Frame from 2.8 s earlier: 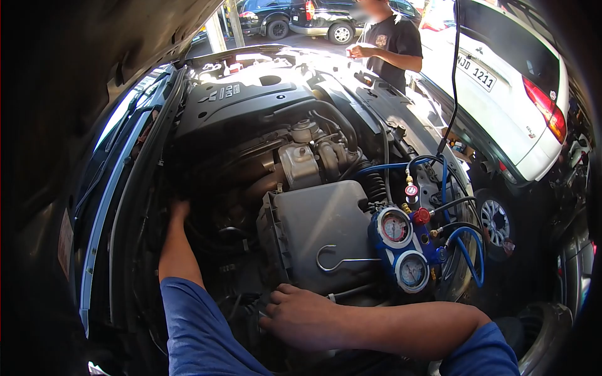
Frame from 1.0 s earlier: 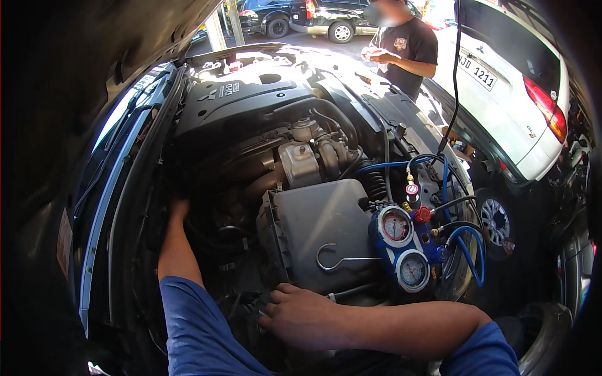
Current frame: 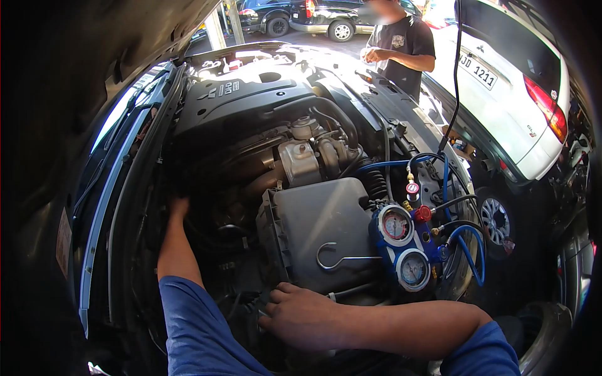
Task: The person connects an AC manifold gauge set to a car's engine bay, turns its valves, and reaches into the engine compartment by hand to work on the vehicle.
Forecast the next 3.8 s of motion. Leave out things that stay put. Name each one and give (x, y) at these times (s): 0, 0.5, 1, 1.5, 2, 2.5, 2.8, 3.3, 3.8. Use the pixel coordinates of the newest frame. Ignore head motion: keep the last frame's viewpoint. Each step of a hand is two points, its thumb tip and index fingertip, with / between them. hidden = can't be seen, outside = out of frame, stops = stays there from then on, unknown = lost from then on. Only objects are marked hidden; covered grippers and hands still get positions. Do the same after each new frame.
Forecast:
left hand: (188, 195)/(178, 185) (218, 205)/(205, 206) (244, 225)/(238, 225) stops

